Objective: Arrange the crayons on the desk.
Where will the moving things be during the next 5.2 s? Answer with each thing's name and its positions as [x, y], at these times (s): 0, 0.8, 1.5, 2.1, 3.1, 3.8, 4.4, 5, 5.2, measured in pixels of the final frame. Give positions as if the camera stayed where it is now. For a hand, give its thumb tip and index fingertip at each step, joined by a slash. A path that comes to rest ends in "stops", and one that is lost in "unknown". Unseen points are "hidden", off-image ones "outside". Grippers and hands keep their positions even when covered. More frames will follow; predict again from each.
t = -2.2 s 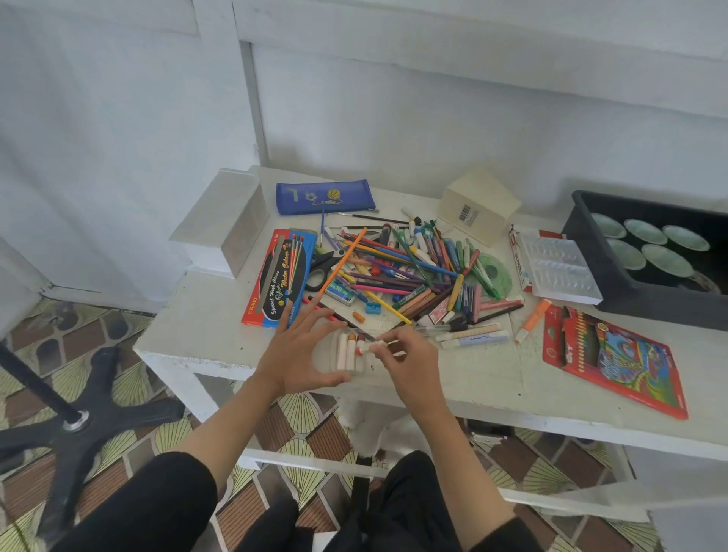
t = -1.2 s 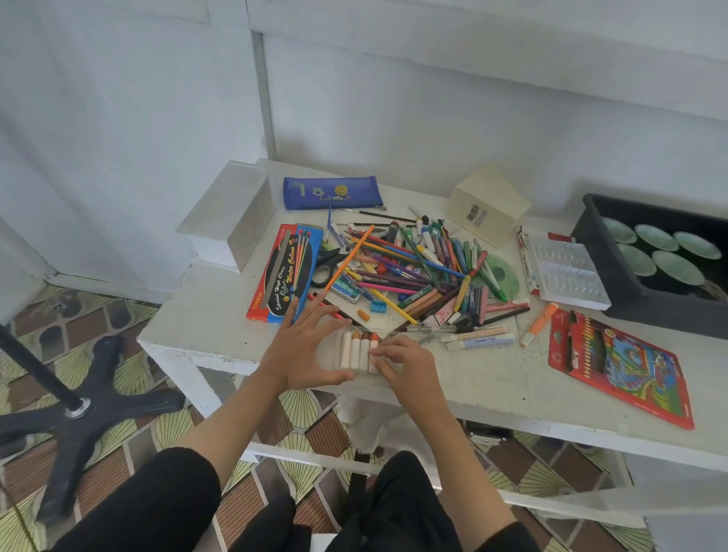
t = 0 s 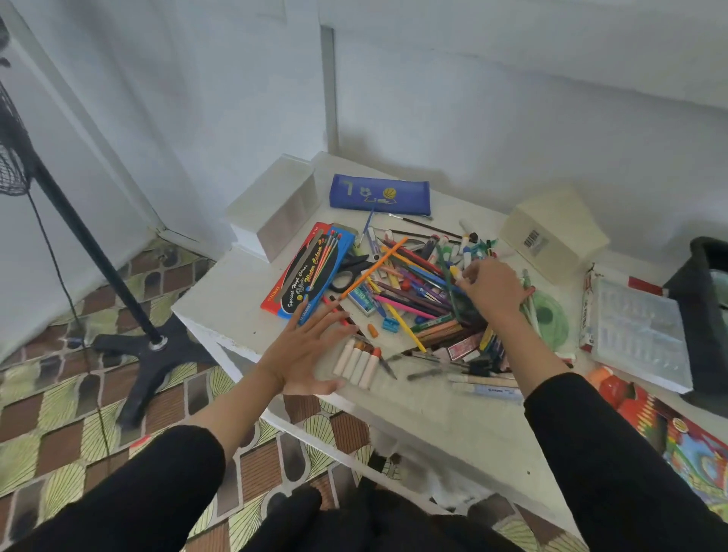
yellow-capped paint tube: [460, 277] [436, 318] [377, 379] [367, 398] [378, 381] stops
dark-blue-capped paint tube: hidden hidden hidden hidden hidden hidden [411, 343] [386, 385] [386, 385]
left hand: [347, 378]/[354, 325] [345, 378]/[355, 324] [337, 385]/[353, 334] [329, 402]/[349, 352] [342, 387]/[356, 338] [347, 382]/[358, 332] stops
right hand: [459, 275]/[465, 277] [446, 312]/[445, 313] [376, 386]/[382, 381] [367, 403]/[373, 398] [420, 310]/[421, 317] [452, 265]/[460, 274] [408, 339]/[403, 333] [379, 407]/[372, 395] [375, 405]/[374, 396]

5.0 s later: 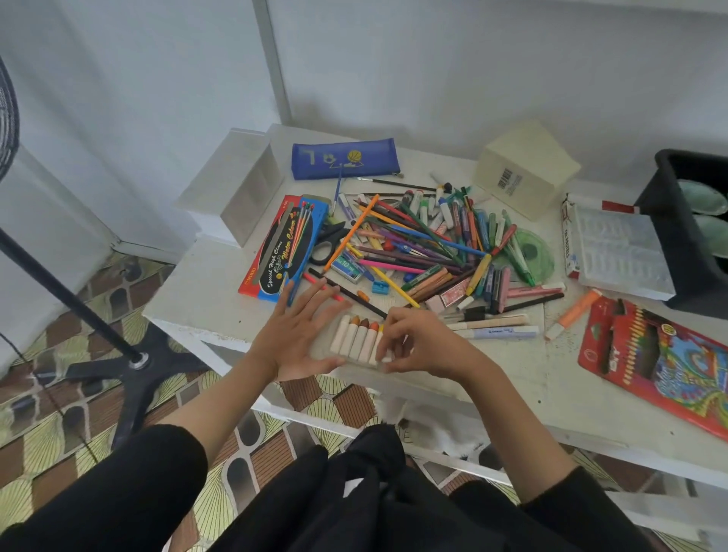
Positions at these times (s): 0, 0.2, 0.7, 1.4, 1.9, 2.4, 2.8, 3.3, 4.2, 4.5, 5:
blue-capped paint tube: hidden hidden hidden [447, 195] [446, 193] [440, 228] [416, 318] [396, 351] stops
right hand: [384, 369]/[376, 359] [380, 368]/[378, 360] [393, 307]/[396, 308] [446, 200]/[452, 198] [435, 196]/[440, 193] [431, 230]/[426, 220] [422, 315]/[413, 314] [399, 368]/[395, 358] [458, 262]/[450, 260] [463, 217]/[451, 217] [439, 193]/[436, 185]

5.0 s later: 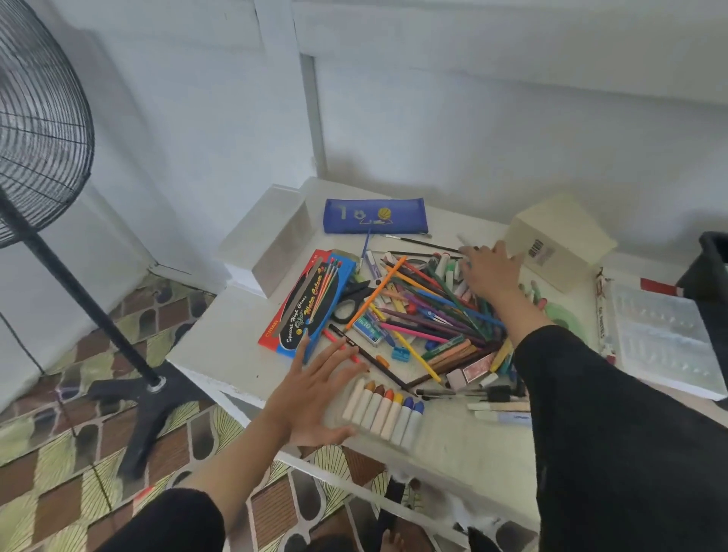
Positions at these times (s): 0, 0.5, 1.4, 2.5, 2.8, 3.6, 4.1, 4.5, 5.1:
orange-capped paint tube: hidden [462, 250] [441, 433] [424, 427] stops
dark-green-capped paint tube: hidden hidden hidden hidden hidden hidden [464, 269] [469, 311] [467, 418]
right hand: [466, 258]/[464, 248] [460, 249]/[459, 246] [438, 433]/[436, 430] [436, 408]/[437, 412] [473, 360]/[469, 370] [464, 274]/[459, 273] [469, 272]/[465, 261] [483, 319]/[477, 307] [480, 430]/[478, 420]

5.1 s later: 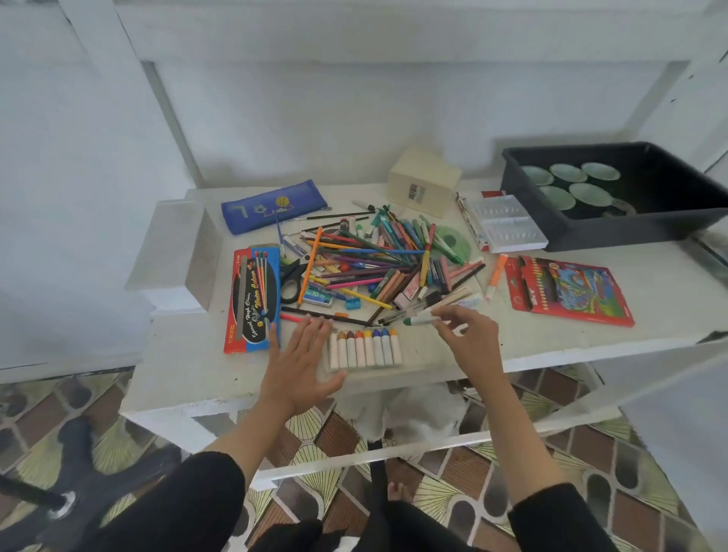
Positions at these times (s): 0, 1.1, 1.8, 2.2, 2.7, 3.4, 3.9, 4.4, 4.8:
dark-green-capped paint tube: [423, 320] [403, 346] stops
green-capped paint tube: hidden hidden hidden [363, 224] [385, 215] [415, 316] [413, 342] stops
right hand: [435, 321]/[431, 315] [407, 356]/[406, 351] [384, 227]/[382, 231] [358, 232]/[365, 227] [375, 220]/[376, 212] [410, 320]/[410, 318] [417, 360]/[414, 344] [413, 357]/[416, 342] [411, 357]/[417, 333]

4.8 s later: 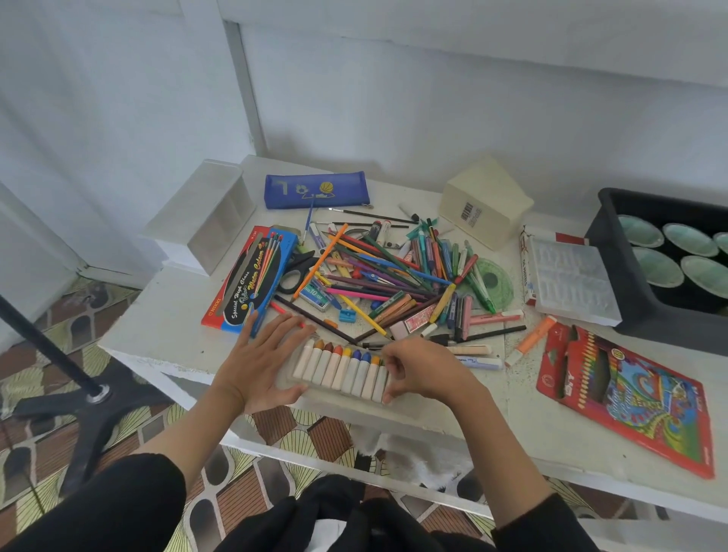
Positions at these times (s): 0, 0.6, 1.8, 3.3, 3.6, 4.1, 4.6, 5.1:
crimson-capped paint tube: hidden hidden [436, 258] [403, 384] [401, 383] stops
right hand: [383, 398]/[397, 375] [427, 257]/[435, 261] [432, 256]/[434, 252] [400, 396]/[399, 388] [392, 382]/[394, 387] [438, 246]/[444, 260] [415, 213]/[401, 206] [414, 210]/[407, 203]

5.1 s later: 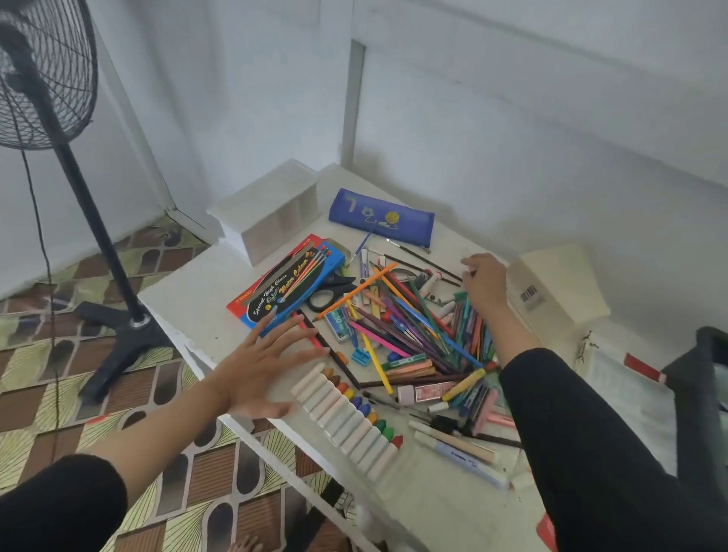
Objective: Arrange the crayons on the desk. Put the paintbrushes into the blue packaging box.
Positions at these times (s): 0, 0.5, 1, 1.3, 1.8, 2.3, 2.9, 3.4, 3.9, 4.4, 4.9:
red-capped paint tube: [325, 404] [325, 404] [325, 404] [325, 404] [325, 404] [325, 404] [325, 404] [324, 402] [346, 371] [330, 343] hidden
yellow-capped paint tube: [333, 411] [333, 411] [333, 411] [333, 411] [333, 411] [333, 411] [333, 411] [332, 410] [355, 380] [341, 349] hidden
dark-blue-capped paint tube: [341, 419] [341, 419] [341, 419] [341, 419] [341, 419] [341, 419] [341, 419] [339, 417] [363, 390] [352, 355] [346, 350]
blue-capped paint tube: [349, 427] [349, 427] [349, 427] [349, 427] [349, 427] [349, 427] [349, 427] [347, 425] [371, 398] [363, 362] [356, 354]
orange-capped paint tube: [357, 436] [357, 436] [357, 436] [357, 436] [357, 436] [357, 436] [357, 436] [355, 433] [377, 410] [373, 370] [367, 360]
dark-green-capped paint tube: [366, 443] [366, 443] [366, 443] [366, 443] [366, 443] [366, 443] [366, 443] [361, 443] [384, 421] [384, 379] [378, 365]
black-capped paint tube: [470, 271] [472, 327] [409, 471] [392, 471] [388, 469] [388, 465] hidden hidden hidden hidden hidden
clear plastic paint tube tray: [345, 423] [345, 423] [345, 423] [345, 423] [345, 423] [345, 423] [341, 421] [342, 420] [363, 392] [354, 357] [357, 356]
blue and red watercolor box: [288, 283] [288, 283] [288, 283] [288, 283] [288, 283] [288, 283] [288, 283] [291, 278] [298, 270] [266, 292] [291, 317]
left hand: [299, 403]/[327, 346] [297, 404]/[325, 349] [295, 402]/[321, 352] [297, 401]/[321, 350] [295, 402]/[321, 352] [294, 403]/[321, 351] [296, 394]/[321, 342] [296, 315]/[288, 278] [298, 309]/[284, 243] [244, 323]/[284, 274] [264, 359]/[312, 293]
right hand: [472, 271]/[467, 260] [460, 329]/[492, 317] [395, 456]/[405, 464] [386, 488]/[397, 475] [381, 483]/[384, 491] [383, 465]/[388, 468] [329, 444]/[369, 407] [330, 442]/[369, 393] [345, 417]/[386, 378] [342, 384]/[373, 328] [343, 375]/[369, 309]

